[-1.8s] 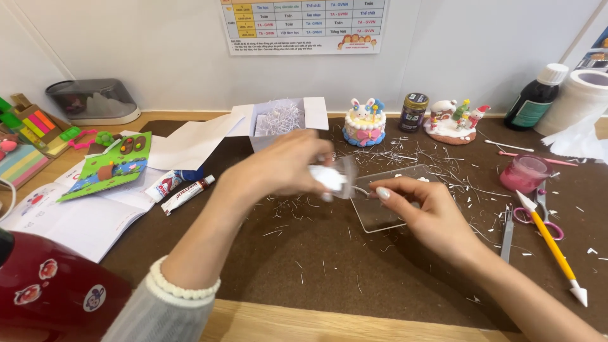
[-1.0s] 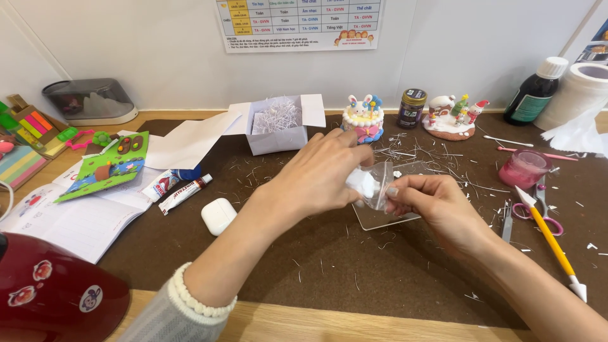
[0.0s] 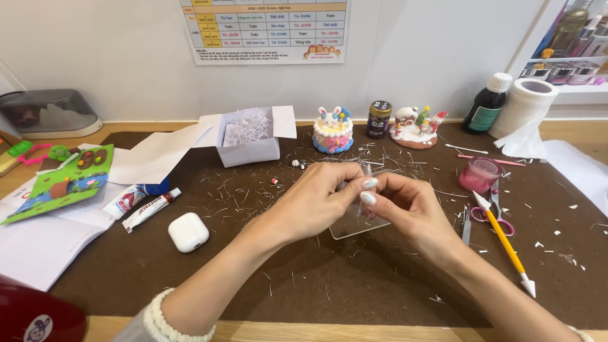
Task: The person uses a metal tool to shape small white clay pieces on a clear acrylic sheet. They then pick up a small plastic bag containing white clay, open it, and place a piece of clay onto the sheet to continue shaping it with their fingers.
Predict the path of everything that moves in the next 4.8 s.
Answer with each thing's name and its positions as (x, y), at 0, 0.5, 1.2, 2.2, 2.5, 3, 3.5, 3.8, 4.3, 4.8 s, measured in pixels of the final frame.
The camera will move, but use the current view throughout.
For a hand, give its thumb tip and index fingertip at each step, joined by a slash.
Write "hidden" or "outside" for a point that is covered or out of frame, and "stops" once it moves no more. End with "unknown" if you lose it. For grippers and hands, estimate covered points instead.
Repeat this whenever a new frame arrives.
small clear plastic bag of white clay: (367, 190) (370, 186) (360, 190) (373, 198) (376, 191) (374, 198) (373, 198) (377, 194) (373, 197) (384, 214)
left hand: (364, 179)/(361, 200) (361, 177)/(349, 197) (330, 180)/(367, 172) (384, 183)/(381, 177) (381, 190)/(368, 177) (363, 193)/(365, 188) (369, 203)/(355, 199) (379, 210)/(357, 197) (376, 226)/(367, 208) (374, 212)/(371, 207)
right hand: (364, 196)/(363, 204) (384, 184)/(385, 195) (371, 191)/(384, 192) (376, 191)/(384, 183) (374, 190)/(387, 183) (374, 193)/(385, 184) (374, 190)/(385, 184) (381, 186)/(393, 179) (385, 190)/(396, 177) (392, 191)/(393, 175)

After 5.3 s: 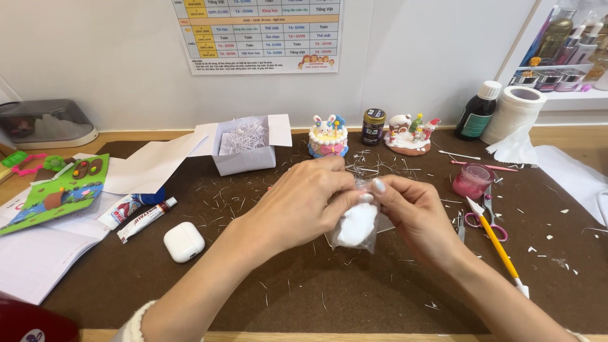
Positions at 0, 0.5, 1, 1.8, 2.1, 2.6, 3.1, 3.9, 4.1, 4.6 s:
small clear plastic bag of white clay: (356, 222) (354, 205) (352, 203) (346, 215) (352, 216) (357, 222) (347, 212) (349, 221) (348, 217) (340, 216)
left hand: (362, 193)/(344, 204) (351, 178)/(348, 183) (341, 174)/(343, 178) (344, 191)/(348, 194) (355, 189)/(356, 187) (350, 193)/(353, 193) (348, 191)/(349, 191) (360, 191)/(356, 192) (357, 190)/(354, 190) (351, 187)/(347, 188)
right hand: (377, 188)/(362, 195) (373, 180)/(369, 191) (377, 184)/(374, 189) (367, 193)/(362, 196) (368, 190)/(364, 195) (365, 193)/(362, 197) (365, 191)/(363, 196) (364, 195)/(363, 199) (368, 194)/(365, 197) (362, 199)/(362, 205)

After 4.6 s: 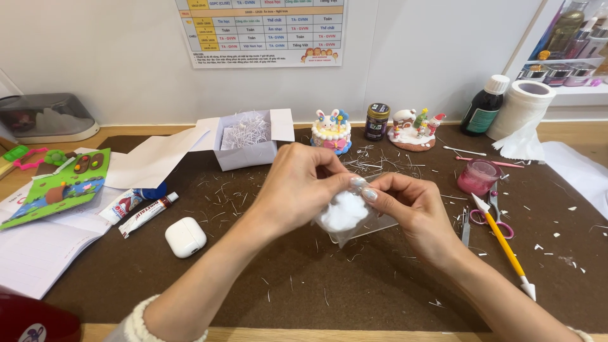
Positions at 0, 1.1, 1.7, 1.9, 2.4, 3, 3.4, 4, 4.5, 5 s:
small clear plastic bag of white clay: (343, 211) (264, 179) (261, 184) stops
small piece of white clay: hidden (344, 202) (344, 202) hidden hidden hidden (344, 209) (341, 213) (358, 201) (356, 198)
left hand: (354, 181)/(351, 182) (255, 154)/(258, 154) (353, 221)/(351, 201) (351, 222)/(348, 215) (358, 224)/(366, 212) (350, 214)/(351, 212) (344, 197)/(348, 194) (339, 211)/(343, 209) (357, 200)/(354, 187) (356, 192)/(353, 189)
right hand: (366, 193)/(365, 200) (365, 195)/(361, 198) (373, 188)/(371, 189) (372, 188)/(370, 188) (369, 191)/(366, 191) (368, 192)/(364, 193) (371, 189)/(368, 190) (377, 188)/(373, 187) (363, 200)/(356, 187) (359, 201)/(359, 193)

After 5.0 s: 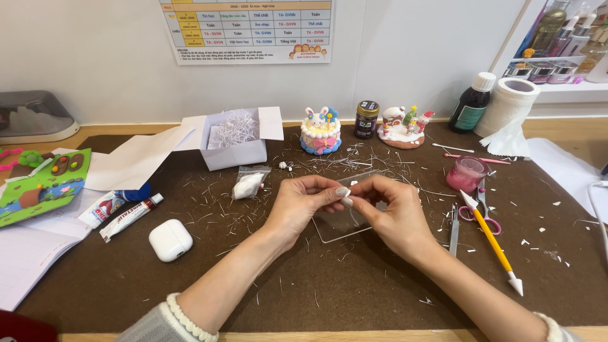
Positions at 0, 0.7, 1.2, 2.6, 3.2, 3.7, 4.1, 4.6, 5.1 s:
left hand: (345, 191)/(343, 188) (340, 181)/(339, 173) (349, 196)/(346, 188) (353, 198)/(352, 195) (351, 195)/(351, 201) (350, 200)/(352, 208) (349, 196)/(347, 201) (350, 203)/(352, 207) (339, 185)/(337, 192)

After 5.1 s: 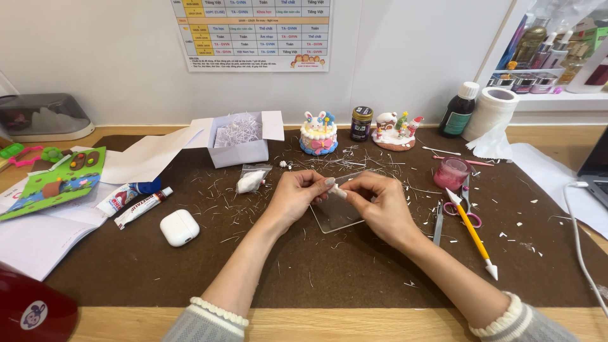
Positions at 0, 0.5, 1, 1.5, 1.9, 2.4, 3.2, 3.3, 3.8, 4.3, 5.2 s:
small piece of white clay: (335, 190) (343, 192) (344, 187) (339, 188) (349, 194) (341, 188) (344, 191) (343, 191) (339, 189) (341, 186) (347, 195)
left hand: (334, 180)/(332, 186) (340, 191)/(343, 193) (340, 180)/(342, 185) (344, 185)/(340, 187) (350, 188)/(346, 197) (339, 183)/(341, 191) (346, 186)/(345, 195) (344, 186)/(344, 193) (338, 183)/(340, 191) (341, 186)/(345, 187) (348, 189)/(344, 197)
right hand: (342, 192)/(338, 189) (343, 199)/(346, 184) (346, 189)/(341, 179) (337, 206)/(332, 178) (347, 194)/(345, 194) stops

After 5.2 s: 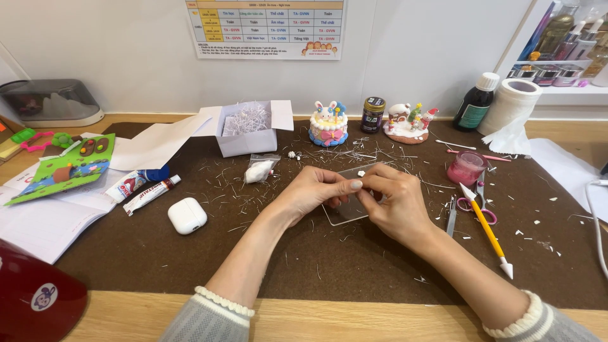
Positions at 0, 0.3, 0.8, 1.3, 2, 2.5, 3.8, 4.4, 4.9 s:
small piece of white clay: (357, 187) (348, 182) (353, 186) (335, 168) (337, 168) (355, 186) (356, 185) (355, 165) (346, 172)
left hand: (358, 182)/(354, 189) (350, 180)/(348, 184) (355, 182)/(355, 191) (344, 170)/(349, 170) (342, 171)/(348, 158) (359, 182)/(360, 187) unknown
right hand: (358, 185)/(352, 190) (357, 189)/(347, 180) (357, 190)/(356, 186) (356, 189)/(351, 169) (360, 187)/(353, 165) (353, 192)/(344, 176) (356, 189)/(353, 183) (355, 170)/(355, 157) (352, 181)/(351, 156)

